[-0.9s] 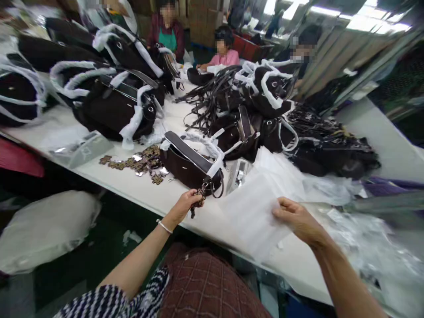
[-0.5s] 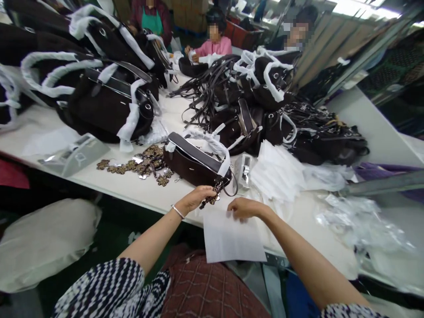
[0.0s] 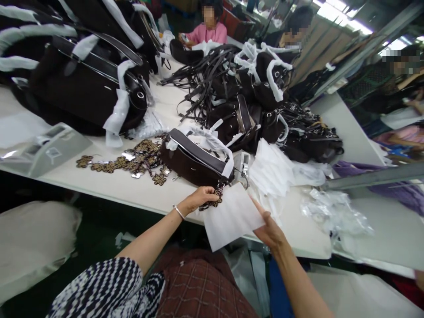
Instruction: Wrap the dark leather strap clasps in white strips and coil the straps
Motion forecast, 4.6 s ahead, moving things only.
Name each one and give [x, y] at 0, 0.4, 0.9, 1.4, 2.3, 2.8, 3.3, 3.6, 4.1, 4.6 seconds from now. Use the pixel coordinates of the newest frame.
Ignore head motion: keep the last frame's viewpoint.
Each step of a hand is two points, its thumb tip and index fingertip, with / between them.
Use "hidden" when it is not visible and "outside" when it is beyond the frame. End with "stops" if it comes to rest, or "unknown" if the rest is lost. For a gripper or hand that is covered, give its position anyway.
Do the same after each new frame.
white wrapping sheet: [232, 216] [229, 216] [222, 232] [212, 210] [220, 217] [213, 214] [214, 209] [215, 208] [215, 208] [211, 209]
flower charm with braided strap and clasp: [213, 201] [214, 200] [213, 201] [215, 195] [217, 202] [220, 210] [219, 210] [219, 209] [216, 210] [209, 209]
left hand: [220, 198]/[217, 198] [221, 199]/[218, 199] [220, 199]/[217, 200] [219, 203]/[210, 198] [212, 204]/[216, 188] [218, 190]/[214, 194] [222, 186]/[223, 189] [220, 183]/[225, 187] [221, 188]/[220, 193] [221, 187]/[218, 192]
right hand: [263, 206]/[244, 193] [229, 231]/[234, 201] [231, 208]/[227, 209] [219, 189]/[218, 189] [229, 189]/[223, 189] [219, 192]/[220, 191] [222, 195]/[218, 195] [222, 189]/[222, 186] [221, 191]/[223, 188] [226, 199]/[224, 204]

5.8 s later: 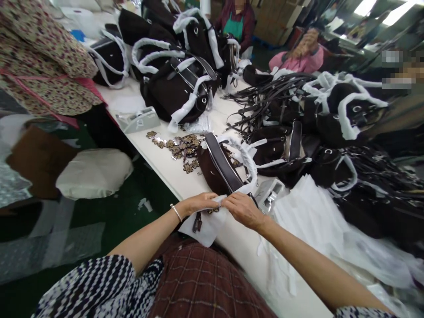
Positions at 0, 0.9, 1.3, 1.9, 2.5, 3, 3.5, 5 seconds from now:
white wrapping sheet: [205, 223] [216, 205] [219, 199] [218, 203] [219, 207] [221, 205] [221, 207] [222, 198]
left hand: [223, 205]/[221, 205] [223, 215]/[220, 204] [218, 203]/[215, 206] [224, 203]/[222, 200] [229, 201]/[228, 199] [229, 200]/[226, 201] [230, 201]/[228, 201] [226, 199]/[225, 202]
right hand: [226, 206]/[223, 207] [223, 198]/[224, 192] [225, 198]/[231, 195] [231, 194]/[229, 192] [234, 195]/[226, 190] [281, 222]/[280, 220] [272, 203]/[269, 208] [227, 195]/[232, 198]

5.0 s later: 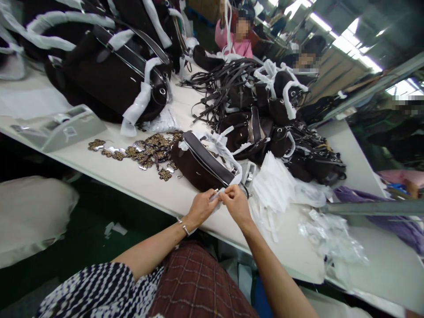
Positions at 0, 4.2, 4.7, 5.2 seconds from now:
white wrapping sheet: [216, 198] hidden hidden [212, 222]

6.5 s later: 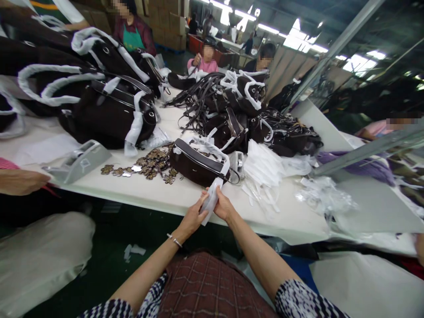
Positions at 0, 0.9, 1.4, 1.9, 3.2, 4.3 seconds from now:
left hand: [207, 212]/[208, 196] [206, 206]/[202, 205] [209, 206]/[206, 205] [210, 205]/[204, 204] [209, 212]/[209, 208] [208, 211]/[208, 204]
right hand: [217, 185]/[208, 189] [209, 187]/[209, 191] [242, 185]/[241, 189] [247, 167]/[245, 171] [211, 204]/[214, 203] [214, 207]/[214, 207]

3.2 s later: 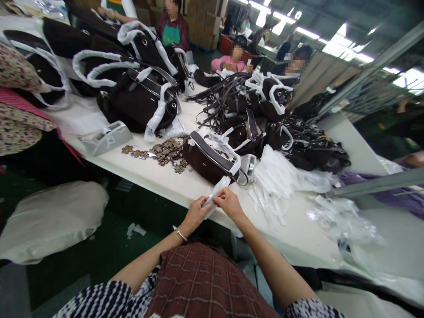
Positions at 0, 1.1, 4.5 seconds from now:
small dark handbag with white-wrapped handles: [209, 160] [209, 160] [186, 91]
white wrapping sheet: [216, 194] [217, 195] [189, 100]
right hand: [215, 198]/[219, 198] [217, 201]/[218, 202] [195, 83]/[196, 82]

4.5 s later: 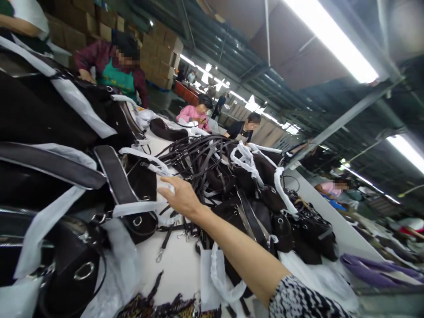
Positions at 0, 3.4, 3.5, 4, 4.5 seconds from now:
small dark handbag with white-wrapped handles: [132, 193] [143, 201] stops
right hand: [158, 188]/[159, 179] [265, 246]/[260, 236] [246, 265]/[238, 249] [223, 265]/[214, 246] [227, 259]/[215, 240]

